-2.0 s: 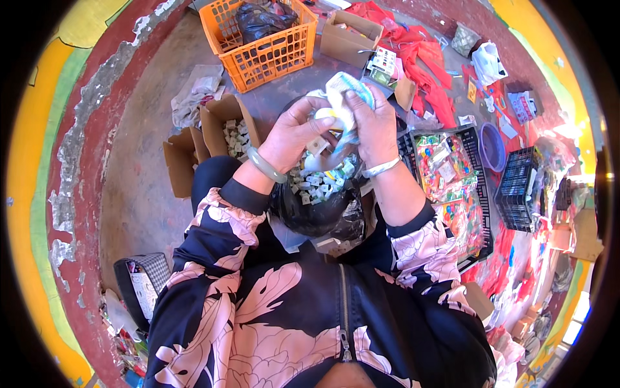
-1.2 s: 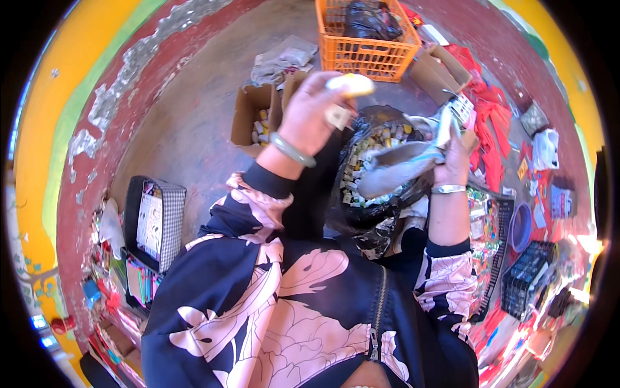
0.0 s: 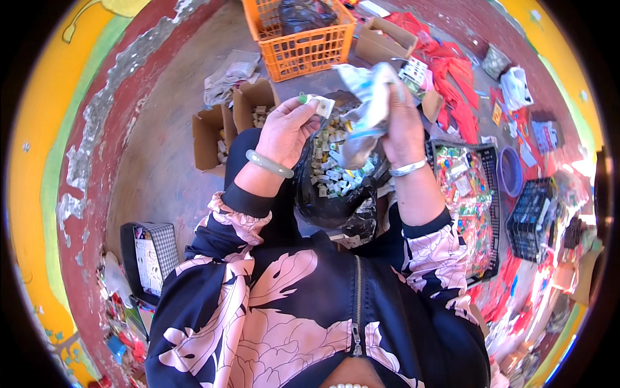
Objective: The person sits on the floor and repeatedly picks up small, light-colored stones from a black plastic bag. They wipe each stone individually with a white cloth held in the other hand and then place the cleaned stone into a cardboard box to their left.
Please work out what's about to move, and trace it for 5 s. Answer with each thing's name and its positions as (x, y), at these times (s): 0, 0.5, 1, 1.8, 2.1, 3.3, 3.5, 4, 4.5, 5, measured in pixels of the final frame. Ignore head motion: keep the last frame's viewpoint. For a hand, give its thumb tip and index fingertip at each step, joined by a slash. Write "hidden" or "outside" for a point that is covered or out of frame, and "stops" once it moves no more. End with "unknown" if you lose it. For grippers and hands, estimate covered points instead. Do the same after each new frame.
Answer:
white cloth with blue stripes: (366, 107) (333, 120) (351, 146) (380, 135) (382, 137) (429, 139) (433, 142) (436, 143) (434, 146) (430, 149)
small white stone with green tip: (320, 105) hidden hidden (316, 108) (267, 112) hidden hidden hidden hidden hidden
left hand: (310, 102)/(317, 98) (317, 114)/(329, 109) (327, 129)/(335, 115) (307, 117)/(308, 103) (261, 117)/(260, 111) (334, 151)/(331, 143) (334, 146)/(333, 133) (336, 147)/(340, 136) (330, 171)/(340, 167) (338, 147)/(338, 143)
right hand: (387, 86)/(380, 77) (337, 115)/(342, 110) (345, 108)/(340, 110) (397, 102)/(394, 95) (408, 99)/(402, 93) (469, 110)/(457, 102) (469, 114)/(459, 106) (468, 120)/(458, 108) (464, 123)/(454, 113) (460, 116)/(450, 110)

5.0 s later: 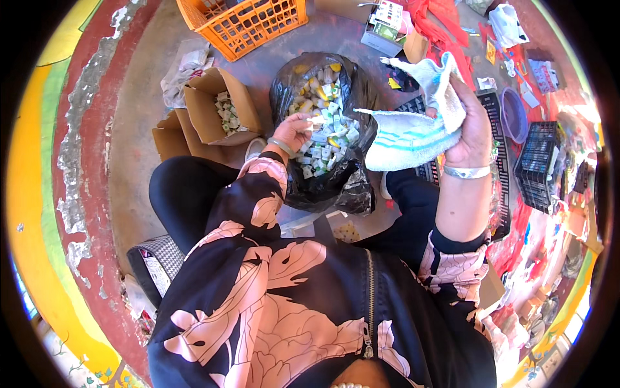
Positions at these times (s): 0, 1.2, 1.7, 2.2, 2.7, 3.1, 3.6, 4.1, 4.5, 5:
white cloth with blue stripes: (418, 121) (319, 117) (379, 93) (319, 111) (335, 110) (332, 104) (296, 122) (336, 129) (323, 136) (363, 113)
small white stone with green tip: (316, 121) hidden (284, 95) (286, 111) hidden hidden hidden hidden hidden hidden
small white stone with green tip: hidden hidden (272, 131) (275, 144) (217, 108) (262, 95) (275, 106) (291, 121) (299, 113) (252, 95)
left hand: (309, 121)/(309, 116) (308, 130)/(311, 106) (262, 89)/(273, 98) (270, 105)/(276, 111) (204, 106)/(212, 98) (268, 108)/(269, 91) (300, 134)/(301, 111) (284, 125)/(292, 108) (294, 133)/(286, 95) (245, 99)/(248, 93)
right hand: (456, 74)/(441, 65) (324, 94)/(324, 89) (404, 47)/(389, 41) (323, 77)/(329, 73) (342, 65)/(337, 63) (349, 59)/(341, 55) (289, 119)/(299, 99) (361, 56)/(336, 62) (317, 89)/(309, 83) (380, 53)/(371, 50)

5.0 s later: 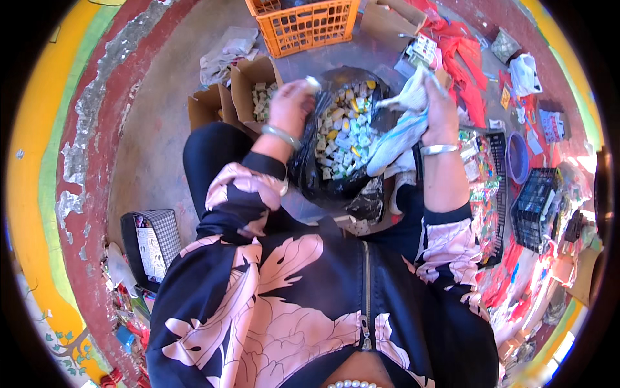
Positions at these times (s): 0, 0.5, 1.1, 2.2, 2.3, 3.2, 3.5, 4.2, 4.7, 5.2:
white cloth with blue stripes: (402, 121) (438, 126) (451, 137) (443, 137) (443, 137) (397, 120) (393, 107) (387, 104) (396, 128) (388, 122)
small white stone with green tip: hidden hidden hidden (345, 126) (347, 122) (358, 92) (374, 100) (372, 98) (376, 105) (272, 82)
left hand: (305, 85)/(308, 82) (293, 93)/(296, 93) (338, 176)/(348, 158) (342, 133)/(343, 121) (343, 129)/(343, 116) (370, 95)/(365, 87) (386, 106)/(382, 101) (376, 108)/(374, 101) (375, 115)/(383, 102) (279, 85)/(274, 77)
right hand: (426, 77)/(418, 73) (478, 85)/(463, 77) (491, 105)/(480, 97) (475, 101)/(464, 94) (474, 100)/(463, 93) (400, 93)/(393, 88) (398, 89)/(397, 86) (391, 95)/(392, 91) (394, 97)/(389, 91) (395, 90)/(395, 82)

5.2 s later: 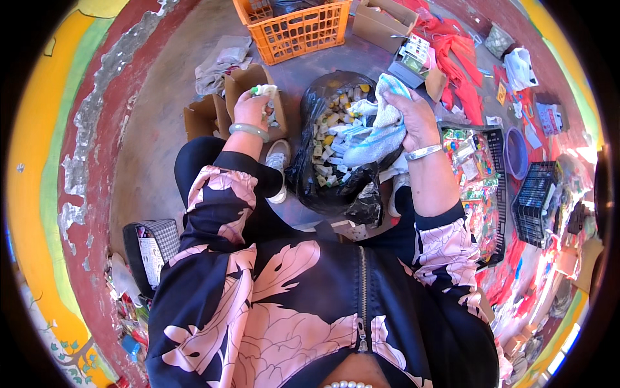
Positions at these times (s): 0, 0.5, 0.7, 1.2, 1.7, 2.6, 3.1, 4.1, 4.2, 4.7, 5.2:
white cloth with blue stripes: (380, 126) (377, 122) (376, 115) (363, 120) (388, 107) (391, 118) (444, 130) (454, 145) (452, 155) (440, 136) (428, 130)
small white stone with green tip: hidden (306, 90) (334, 102) (341, 95) (349, 88) (270, 91) hidden hidden hidden hidden hidden
left hand: (270, 94)/(265, 87) (313, 97)/(308, 80) (340, 112)/(334, 95) (353, 121)/(357, 101) (340, 93)/(359, 94) (264, 92)/(273, 93) (302, 109)/(305, 111) (323, 132)/(320, 126) (324, 130)/(321, 125) (330, 142)/(329, 138) (342, 131)/(342, 129)
right hand: (384, 93)/(385, 85) (382, 92)/(379, 86) (386, 86)/(378, 82) (356, 108)/(360, 100) (399, 77)/(390, 76) (405, 88)/(396, 87) (471, 89)/(454, 89) (479, 120)/(476, 120) (477, 118)/(471, 117) (473, 112)/(459, 103) (467, 108)/(455, 100)

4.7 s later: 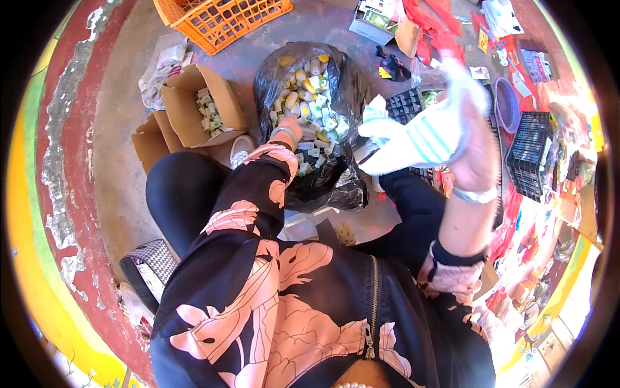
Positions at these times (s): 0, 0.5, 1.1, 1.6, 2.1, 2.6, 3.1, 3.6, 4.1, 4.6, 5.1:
white cloth with blue stripes: (426, 131) (410, 122) (358, 121) (356, 111) (398, 115) (417, 118) (437, 128) (435, 130) (414, 131) (381, 118) (308, 91)
small white stone with green tip: hidden (307, 108) (296, 102) (272, 91) (195, 102) hidden hidden hidden hidden hidden hidden
small white stone with green tip: hidden hidden hidden hidden hidden hidden hidden hidden (293, 119) (296, 104) (314, 113)
left hand: (297, 126)/(296, 120) (307, 113)/(307, 110) (348, 126)/(358, 108) (264, 102)/(271, 90) (187, 103)/(192, 98) (301, 134)/(298, 127) (291, 147)/(293, 132) (286, 148)/(290, 138) (281, 120)/(286, 116) (281, 102)/(296, 84) (317, 113)/(324, 94)
right hand: (473, 99)/(452, 83) (463, 91)/(444, 77) (351, 121)/(348, 99) (365, 80)/(369, 64) (433, 63)/(427, 51) (465, 78)/(454, 64) (484, 98)/(469, 81) (472, 97)/(458, 80) (450, 88)/(438, 73) (400, 78)/(392, 65) (323, 117)/(320, 91)

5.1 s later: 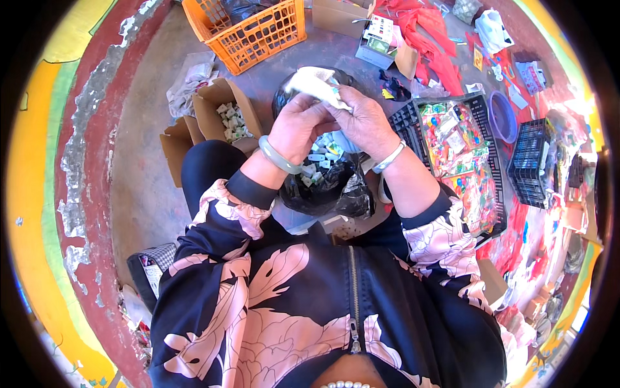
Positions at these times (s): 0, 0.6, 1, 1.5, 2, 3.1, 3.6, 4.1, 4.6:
white cloth with blue stripes: (316, 87) (355, 121) (309, 106) (302, 111) (397, 73) (432, 106) (429, 108) (414, 104) (342, 101)
small white stone with green tip: (321, 104) (337, 112) (281, 109) (236, 110) (208, 112) hidden hidden hidden hidden
yellow and white oval stone: hidden hidden hidden hidden hidden hidden hidden (312, 117) (316, 83)
left hand: (323, 102)/(328, 91) (323, 107)/(327, 107) (309, 108)/(318, 120) (301, 124)/(306, 128) (207, 115)/(214, 114) (312, 106)/(312, 104) (325, 97)/(322, 97) (312, 107)/(317, 110) (314, 74)/(327, 67)
right hand: (327, 105)/(325, 88) (352, 77)/(355, 78) (317, 112)/(321, 95) (305, 100)/(312, 95) (425, 45)/(415, 43) (479, 87)/(465, 71) (468, 87)/(452, 73) (449, 80)/(435, 68) (339, 83)/(328, 80)

